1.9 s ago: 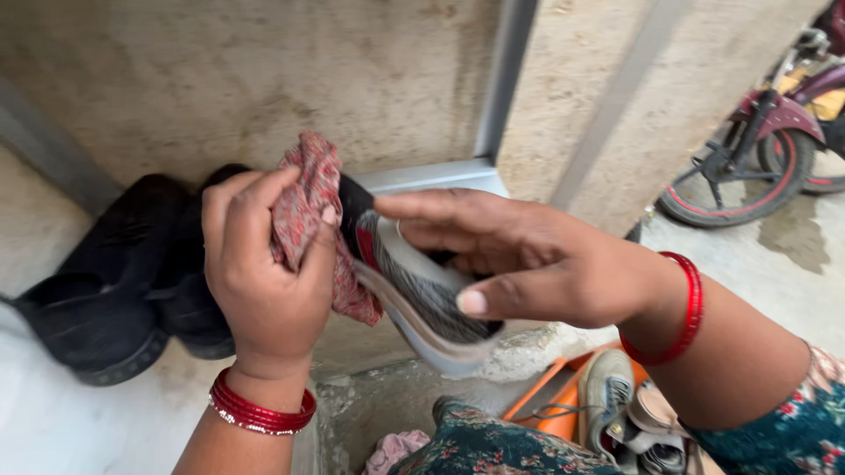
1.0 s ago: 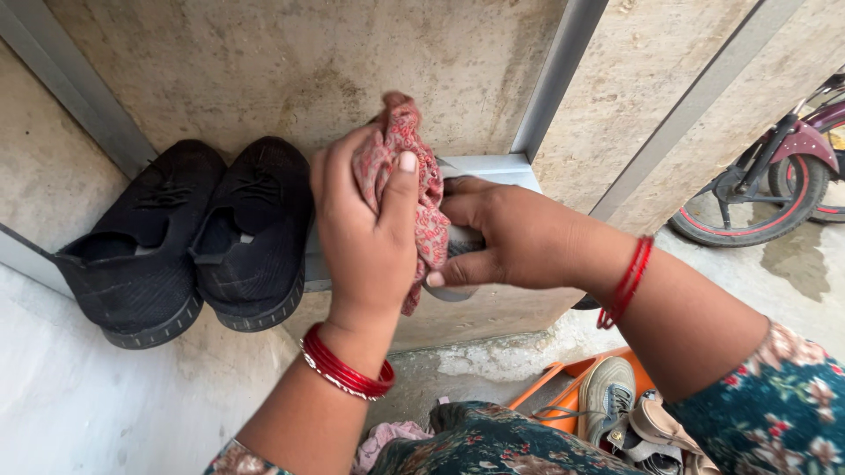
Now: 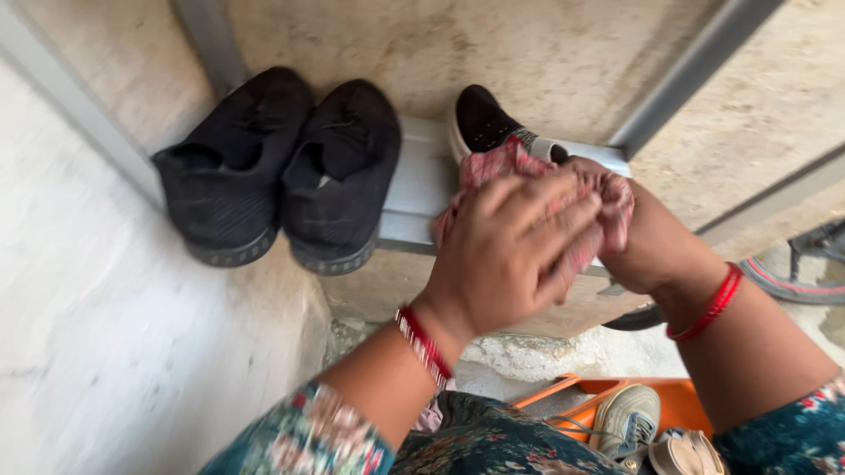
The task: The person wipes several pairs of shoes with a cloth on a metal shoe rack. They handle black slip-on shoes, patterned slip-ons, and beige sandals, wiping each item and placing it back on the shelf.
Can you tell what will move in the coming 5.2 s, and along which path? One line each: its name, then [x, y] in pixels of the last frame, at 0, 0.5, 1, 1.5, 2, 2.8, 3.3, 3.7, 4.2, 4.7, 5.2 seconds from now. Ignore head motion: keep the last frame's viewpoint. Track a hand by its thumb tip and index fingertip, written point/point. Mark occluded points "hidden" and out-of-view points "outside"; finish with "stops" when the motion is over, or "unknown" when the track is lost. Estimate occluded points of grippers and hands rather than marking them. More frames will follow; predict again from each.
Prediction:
pink patterned cloth: [528, 178] [512, 108] [484, 149] [464, 98] [462, 164] [580, 218] [553, 149] [513, 136] [530, 137] [520, 254] [510, 245]
grey and black knit sneaker with red stripe: [502, 136] [562, 210] [547, 204] [541, 205] [526, 198] [486, 146] [552, 239] [537, 234] [564, 250] [536, 200] [532, 178]
left hand: [590, 254]/[602, 203] [520, 130]/[509, 71] [475, 133]/[465, 70] [484, 143]/[471, 89] [525, 168]/[451, 124] [629, 257]/[662, 180] [540, 135]/[547, 92] [502, 103]/[508, 108] [588, 189]/[590, 128] [494, 275]/[522, 260] [529, 348]/[543, 328]
right hand: [581, 196]/[539, 202] [580, 208]/[582, 198] [589, 210]/[576, 202] [577, 213]/[567, 205] [602, 134]/[550, 162] [543, 164]/[516, 149] [580, 168]/[541, 180] [568, 178]/[532, 198] [576, 180]/[544, 177] [583, 168]/[540, 180] [574, 160]/[534, 181]

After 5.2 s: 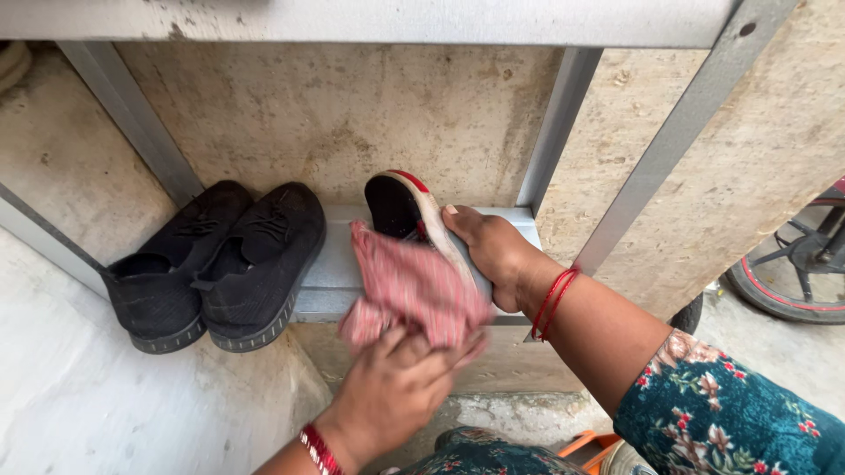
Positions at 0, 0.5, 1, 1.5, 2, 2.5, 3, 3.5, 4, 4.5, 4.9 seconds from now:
pink patterned cloth: [412, 290] [433, 296] [439, 220] [428, 244] [379, 245] [412, 246] [432, 241] [373, 194] [375, 350] [416, 305] [409, 317]
grey and black knit sneaker with red stripe: [422, 231] [405, 212] [460, 280] [456, 253] [446, 257] [449, 254] [440, 294] [439, 264] [426, 246] [416, 234] [416, 236]
left hand: [437, 380]/[450, 360] [372, 314]/[407, 265] [438, 185]/[440, 164] [426, 234]/[417, 200] [356, 201]/[373, 172] [420, 265]/[426, 249] [425, 245]/[442, 208] [383, 213]/[360, 184] [390, 317]/[415, 306] [409, 292]/[411, 261] [406, 293]/[412, 277]
right hand: [450, 212]/[428, 232] [449, 224]/[425, 224] [466, 220]/[443, 241] [472, 213]/[447, 228] [468, 217]/[442, 233] [464, 215]/[442, 235] [426, 247]/[424, 227] [447, 217]/[432, 238] [448, 209]/[430, 229] [442, 203]/[423, 223] [426, 210]/[418, 216]

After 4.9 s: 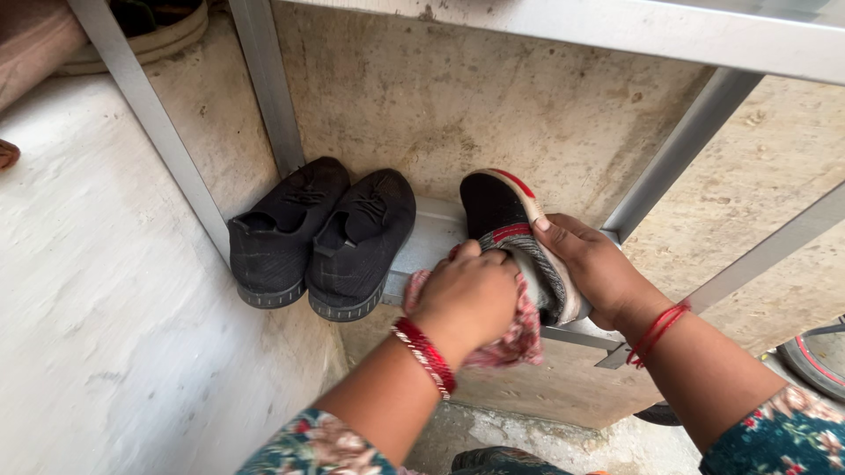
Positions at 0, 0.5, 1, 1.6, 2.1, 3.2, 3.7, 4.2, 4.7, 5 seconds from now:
pink patterned cloth: [502, 323] [467, 309] [541, 226] [482, 209] [483, 240] [50, 330] [326, 449] [137, 442] [254, 402] outside
grey and black knit sneaker with red stripe: [522, 244] [530, 266] [546, 309] [510, 288] [511, 274] [339, 437] [365, 410] [331, 447] [374, 464] [363, 451]
left hand: [504, 299]/[508, 284] [424, 258]/[467, 218] [562, 253]/[563, 204] [474, 218]/[453, 180] [488, 265]/[470, 233] [164, 371]/[175, 227] outside/[336, 389] [38, 420]/outside [238, 445]/[251, 349] outside
right hand: [543, 220]/[524, 224] [543, 219]/[517, 225] [520, 236]/[502, 225] [532, 228]/[514, 234] [535, 230]/[517, 232] [321, 394]/[253, 406] [341, 343]/[276, 381] [387, 392]/[328, 434] [391, 400]/[372, 472] [431, 392]/[371, 427]

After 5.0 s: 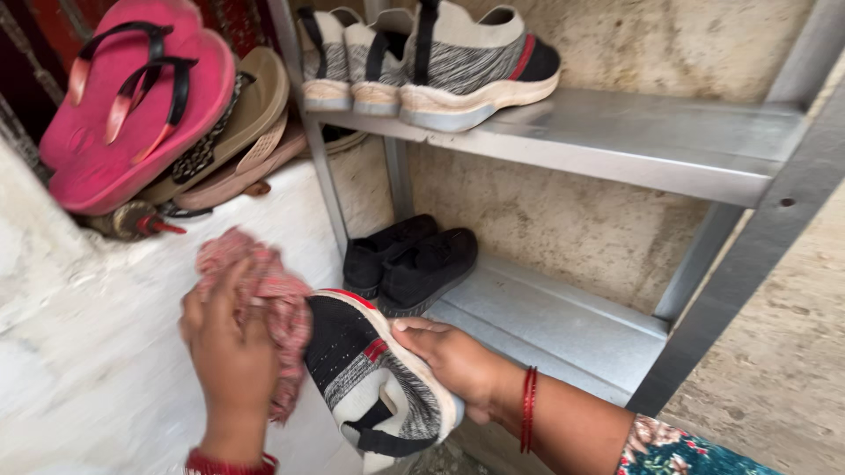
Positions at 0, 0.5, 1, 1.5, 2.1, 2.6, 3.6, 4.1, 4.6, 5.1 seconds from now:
pink patterned cloth: [264, 301] [318, 349] [354, 284] [403, 197] [482, 193] [436, 178] [316, 282] [321, 304] [376, 261] [414, 279]
grey and black knit sneaker with red stripe: [376, 373] [373, 303] [354, 134] [427, 49] [538, 69] [520, 63] [550, 96] stops
black slip-on shoe: [429, 269] [429, 269] [429, 269] [429, 269] [429, 269] [429, 269] [429, 269] [426, 256] [438, 276] [461, 281]
left hand: [264, 305]/[256, 260] [307, 306]/[321, 252] [418, 237]/[415, 200] [404, 156]/[345, 96] [478, 166]/[441, 99] [425, 146]/[365, 63] [288, 239]/[256, 216] [299, 274]/[277, 257] [355, 255]/[341, 228] [462, 280]/[471, 270]
right hand: [395, 325]/[369, 338] [422, 276]/[387, 261] [426, 127]/[398, 66] [454, 78]/[428, 51] [527, 126]/[576, 80] [504, 107]/[550, 57] [391, 317]/[385, 285] [374, 295]/[375, 254] [433, 301]/[431, 260] [437, 322]/[486, 265]

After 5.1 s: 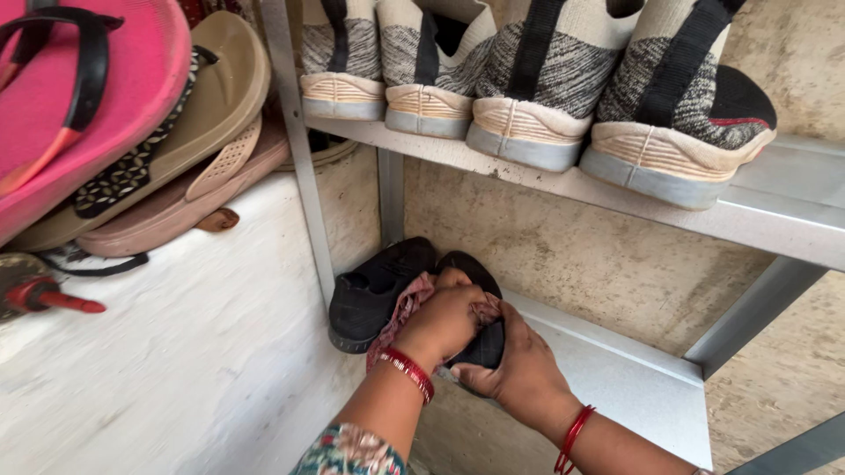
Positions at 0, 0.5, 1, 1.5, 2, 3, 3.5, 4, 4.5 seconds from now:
pink patterned cloth: [412, 310] [385, 262] [414, 296] [408, 290] [439, 308] [439, 308] [439, 308] [451, 299] [455, 304]
black slip-on shoe: [478, 317] [475, 323] [520, 275] [503, 269] [578, 265] outside outside stops
black slip-on shoe: [372, 293] [372, 293] [372, 293] [372, 293] [372, 293] [372, 293] [372, 293] [389, 279] [402, 290]
left hand: [473, 312]/[482, 299] [462, 259]/[466, 253] [496, 294]/[512, 254] [499, 291]/[487, 278] [656, 376]/[601, 274] outside [565, 284]/[571, 238] [403, 331]/[396, 291] [396, 247]/[381, 243]
right hand: [457, 374]/[507, 297] [473, 379]/[497, 325] [545, 311]/[543, 289] [582, 357]/[603, 281] [809, 367]/[716, 298] outside [667, 444]/[674, 450] [461, 359]/[451, 346] [462, 320]/[453, 315]

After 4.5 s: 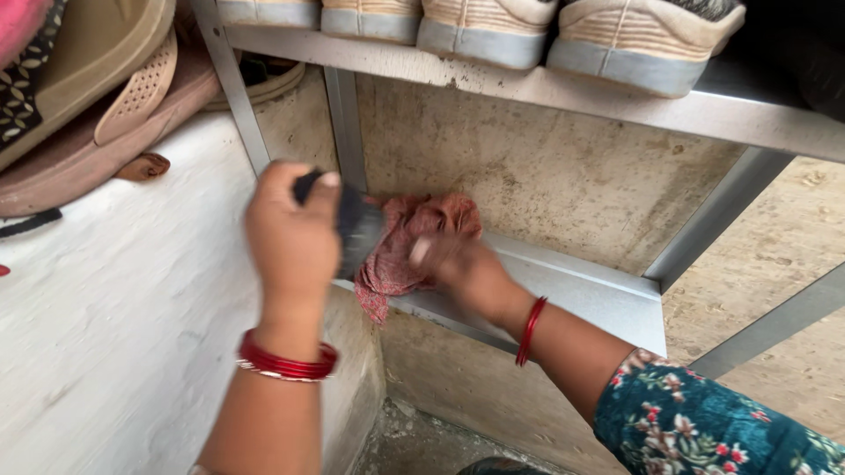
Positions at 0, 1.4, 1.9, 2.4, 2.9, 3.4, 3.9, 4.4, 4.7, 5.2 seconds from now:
pink patterned cloth: [409, 244] [431, 219] [390, 245] [418, 213] [393, 228] [405, 305] [380, 197] [291, 250] stops
black slip-on shoe: [343, 222] [463, 269] [450, 253] [463, 255] [451, 242] [461, 241] [455, 193] [387, 237] [300, 251] outside
left hand: [334, 179]/[317, 178] [462, 240]/[466, 215] [381, 186]/[388, 173] [412, 201]/[424, 175] [400, 207]/[382, 184] [429, 265]/[443, 254] [385, 231]/[362, 190] [428, 252]/[388, 197] [279, 277]/[296, 209] outside
right hand: [415, 255]/[407, 253] [463, 222]/[455, 241] [458, 221]/[458, 234] [462, 213]/[454, 240] [460, 214]/[451, 231] [479, 216]/[471, 225] [496, 190]/[459, 186] [439, 193]/[408, 198] [434, 212]/[433, 242] outside

